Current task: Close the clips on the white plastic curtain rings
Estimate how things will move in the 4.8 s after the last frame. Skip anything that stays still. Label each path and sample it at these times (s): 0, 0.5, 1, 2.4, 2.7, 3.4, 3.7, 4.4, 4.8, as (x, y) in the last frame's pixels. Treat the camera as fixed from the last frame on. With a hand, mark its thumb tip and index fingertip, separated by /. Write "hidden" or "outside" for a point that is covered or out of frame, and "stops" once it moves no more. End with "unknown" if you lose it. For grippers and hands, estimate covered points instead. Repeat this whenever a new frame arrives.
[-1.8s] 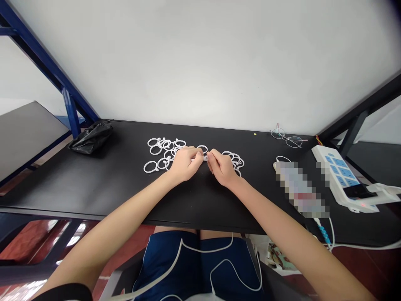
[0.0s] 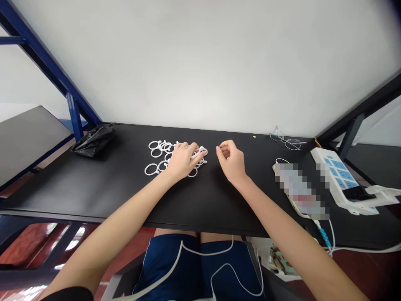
white plastic curtain ring: hidden (225, 158) (219, 161) (209, 157) (209, 157) (207, 155) stops
left hand: (206, 152)/(198, 157) (201, 150)/(195, 156) (197, 152)/(195, 154) (207, 164)/(215, 153) (212, 164)/(214, 151) (211, 162)/(212, 152) (210, 162)/(213, 145) (210, 154)/(211, 155) (211, 154)/(212, 155)
right hand: (216, 148)/(218, 152) (226, 157)/(221, 149) (227, 159)/(219, 149) (209, 154)/(216, 150) (207, 155)/(214, 152) (213, 150)/(212, 150) (207, 156)/(205, 154) (213, 148)/(215, 154) (213, 148)/(214, 154)

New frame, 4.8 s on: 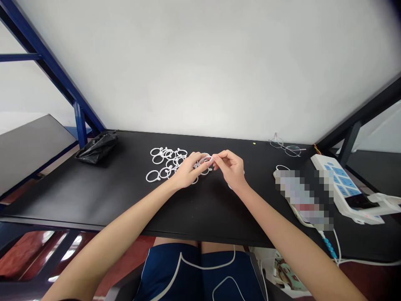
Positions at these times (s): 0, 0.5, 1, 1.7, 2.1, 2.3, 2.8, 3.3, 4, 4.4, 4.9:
white plastic curtain ring: hidden hidden hidden hidden (228, 165) (226, 170) (224, 176) (224, 170) (215, 163) (212, 164) (209, 159)
left hand: (211, 162)/(213, 162) (212, 160)/(213, 167) (209, 158)/(213, 162) (209, 159)/(211, 164) (204, 163)/(201, 158) (203, 165)/(202, 159) (203, 166)/(200, 160) (204, 166)/(201, 162) (210, 169)/(211, 159) (211, 172)/(209, 170) (208, 161)/(204, 167)
right hand: (214, 156)/(215, 161) (214, 156)/(215, 162) (212, 157)/(211, 156) (211, 158)/(212, 159) (234, 162)/(228, 158) (233, 166)/(228, 163) (220, 168)/(222, 164) (226, 167)/(225, 164) (218, 157)/(221, 159) (213, 158)/(217, 160) (213, 161)/(213, 160)

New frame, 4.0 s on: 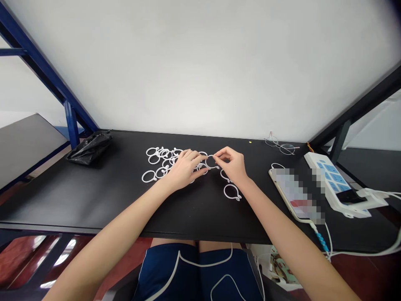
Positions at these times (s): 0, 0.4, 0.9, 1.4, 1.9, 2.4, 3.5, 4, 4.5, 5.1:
white plastic curtain ring: (212, 162) (209, 164) (205, 159) (205, 159) (205, 160) (198, 165) hidden hidden hidden hidden
white plastic curtain ring: (226, 175) (226, 175) (226, 175) (226, 175) (226, 175) (226, 175) (209, 162) (204, 159) (203, 161) (202, 165)
left hand: (207, 169)/(208, 159) (208, 171)/(206, 169) (205, 160)/(201, 166) (205, 160)/(199, 169) (205, 160)/(197, 169) (206, 167)/(201, 169) (211, 175)/(209, 154) (207, 167)/(208, 147) (206, 162)/(209, 168) (204, 163)/(201, 173)
right hand: (215, 157)/(217, 158) (210, 157)/(214, 159) (210, 160)/(209, 159) (209, 159)/(210, 163) (208, 159)/(211, 164) (215, 164)/(214, 163) (210, 160)/(217, 159) (207, 158)/(206, 155) (207, 159)/(206, 164) (205, 163)/(206, 167)

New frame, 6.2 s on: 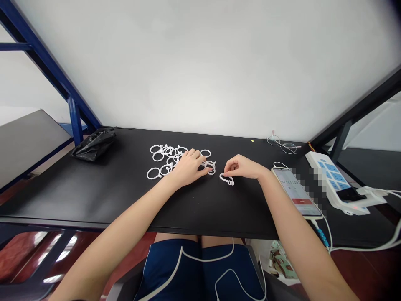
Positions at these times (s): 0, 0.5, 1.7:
white plastic curtain ring: (226, 178) (219, 165) (214, 166)
left hand: (211, 169)/(205, 165) (213, 166)/(215, 157) (210, 168)/(206, 175)
right hand: (224, 176)/(226, 177) (217, 162)/(218, 165) (218, 159)/(220, 171)

